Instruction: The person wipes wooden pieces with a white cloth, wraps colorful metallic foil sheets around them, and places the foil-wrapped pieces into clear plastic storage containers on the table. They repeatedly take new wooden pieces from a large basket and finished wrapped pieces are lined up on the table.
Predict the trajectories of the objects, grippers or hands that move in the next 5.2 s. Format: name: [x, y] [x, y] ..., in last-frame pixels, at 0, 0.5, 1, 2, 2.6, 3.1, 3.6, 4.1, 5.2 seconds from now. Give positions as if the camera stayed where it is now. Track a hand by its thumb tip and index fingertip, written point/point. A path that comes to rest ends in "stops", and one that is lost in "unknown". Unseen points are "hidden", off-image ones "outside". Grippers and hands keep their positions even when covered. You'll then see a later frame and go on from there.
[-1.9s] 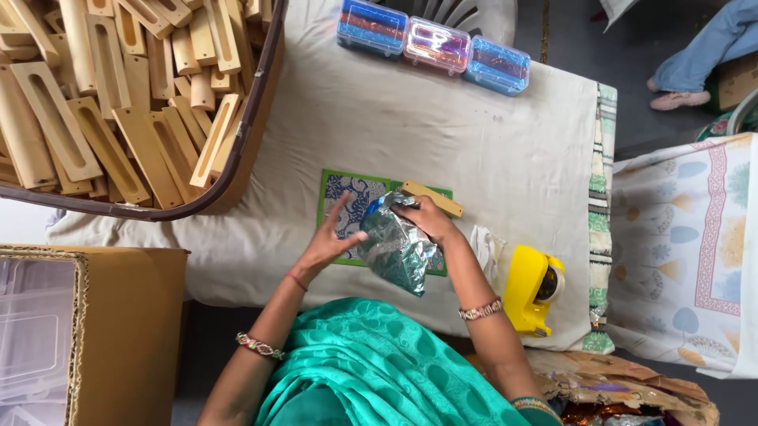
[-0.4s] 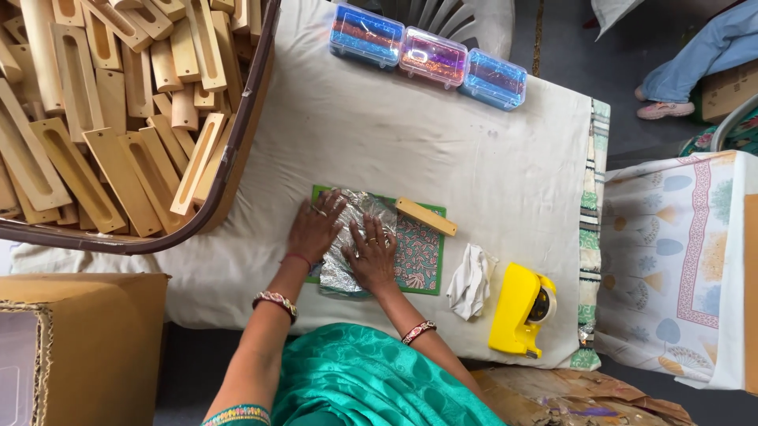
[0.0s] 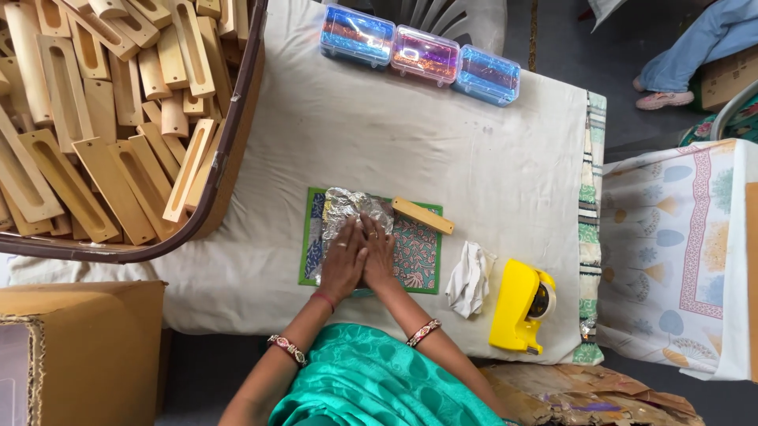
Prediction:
blue and silver foil sheet: [355, 225] [365, 241] [364, 242] [347, 247] [346, 248] [357, 253] [353, 251] [352, 252] [355, 257]
slotted wooden piece: [423, 215] [423, 215] [435, 206] [359, 205] [358, 207] [357, 208] [360, 211] [367, 213] hidden
left hand: [363, 245]/[354, 218] [368, 261]/[360, 225] [371, 267]/[366, 217] [347, 309]/[345, 269] [391, 323]/[400, 290] [345, 251]/[341, 231] [347, 218]/[345, 200] [349, 219]/[343, 200] [339, 231]/[347, 222]
right hand: [349, 247]/[354, 216] [401, 229]/[406, 213] [434, 225]/[442, 206] [374, 220]/[368, 196] [370, 219]/[364, 196] [373, 222]/[365, 198] [371, 225]/[366, 201] [387, 205]/[388, 198] [383, 241]/[390, 237]

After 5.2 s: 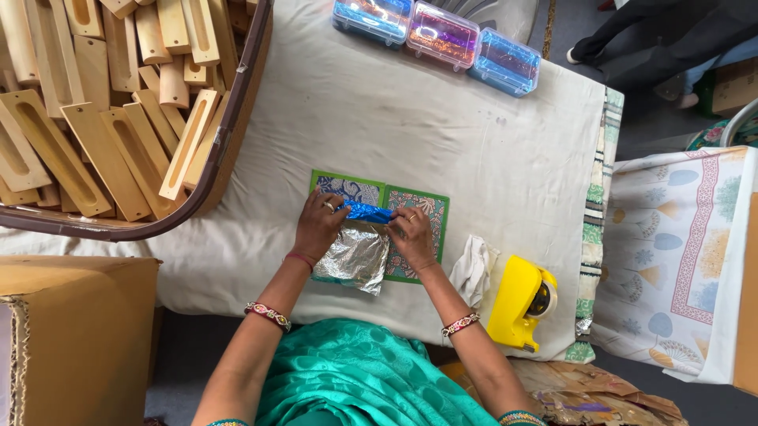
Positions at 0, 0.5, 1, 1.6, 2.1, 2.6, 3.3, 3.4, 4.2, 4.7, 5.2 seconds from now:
left hand: [340, 217]/[349, 209] [335, 223]/[343, 209] [338, 212]/[334, 185] [340, 217]/[351, 196] [338, 228]/[348, 200] [338, 220]/[339, 201] [334, 217]/[334, 193] [330, 218]/[331, 194] [338, 220]/[344, 200] [334, 218]/[343, 206] [335, 227]/[337, 200]
right hand: [384, 229]/[391, 226] [378, 222]/[383, 206] [375, 225]/[384, 207] [394, 218]/[396, 207] [382, 233]/[394, 216] [387, 229]/[393, 208] [379, 223]/[384, 207] [378, 227]/[383, 208] [375, 231]/[384, 208] [374, 228]/[380, 216] [372, 237]/[377, 220]

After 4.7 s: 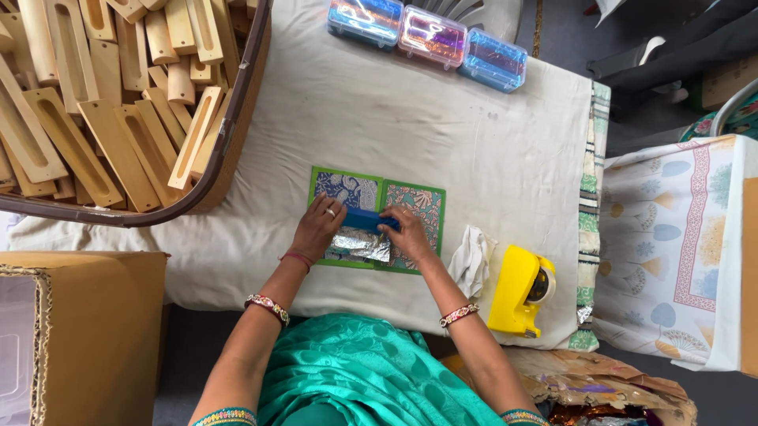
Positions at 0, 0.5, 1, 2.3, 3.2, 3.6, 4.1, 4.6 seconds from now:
blue and silver foil sheet: [362, 233] [357, 234] [356, 232] [349, 236] [379, 169] [399, 130] [423, 138] [423, 138]
left hand: [337, 220]/[345, 207] [338, 229]/[340, 202] [331, 232]/[336, 212] [311, 222]/[311, 225] [349, 252]/[348, 226] [353, 257]/[350, 232] [352, 250]/[350, 226] [366, 193]/[354, 175]
right hand: [376, 228]/[381, 216] [375, 237]/[379, 221] [373, 230]/[378, 220] [372, 253]/[376, 231] [398, 191]/[401, 170] [414, 154]/[419, 136] [423, 187]/[438, 171] [416, 265]/[425, 259]

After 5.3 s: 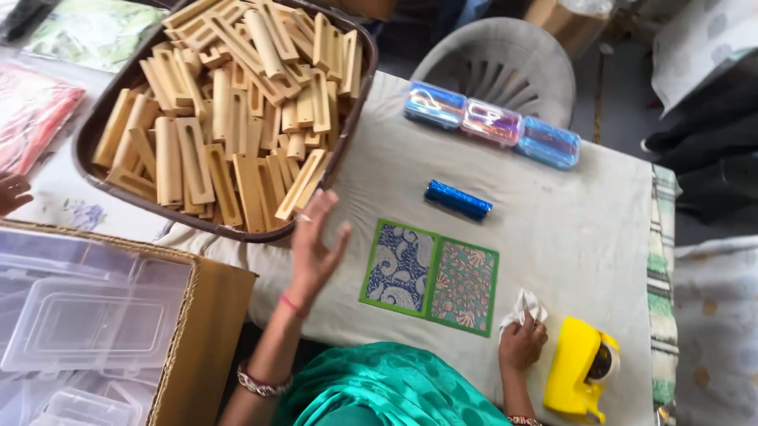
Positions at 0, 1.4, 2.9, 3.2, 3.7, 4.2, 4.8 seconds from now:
white cloth: [525, 310] [514, 303] [518, 299] [514, 302] [413, 279] [421, 293] [426, 317]
slotted wooden piece: hidden hidden [336, 179] [436, 274] [424, 262] stops
slotted wooden piece: hidden hidden [352, 172] [455, 275] stops
left hand: [347, 225]/[334, 197] [277, 141]/[255, 132] [341, 215]/[336, 219] [444, 279]/[439, 271] [400, 269]/[414, 281] stops
right hand: [515, 320]/[526, 307] [506, 313]/[518, 303] [509, 310]/[522, 301] [506, 314]/[518, 303] [418, 287]/[420, 271] [422, 289]/[421, 276] [424, 295]/[413, 281]

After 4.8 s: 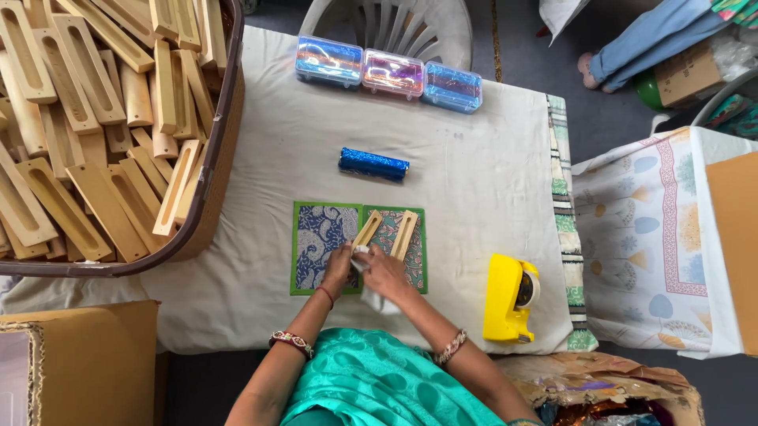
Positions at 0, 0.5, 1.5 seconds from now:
white cloth: [374, 284] [373, 288] [349, 228]
right hand: [371, 262]/[359, 248] [373, 267]/[362, 251] [345, 242]/[346, 225]

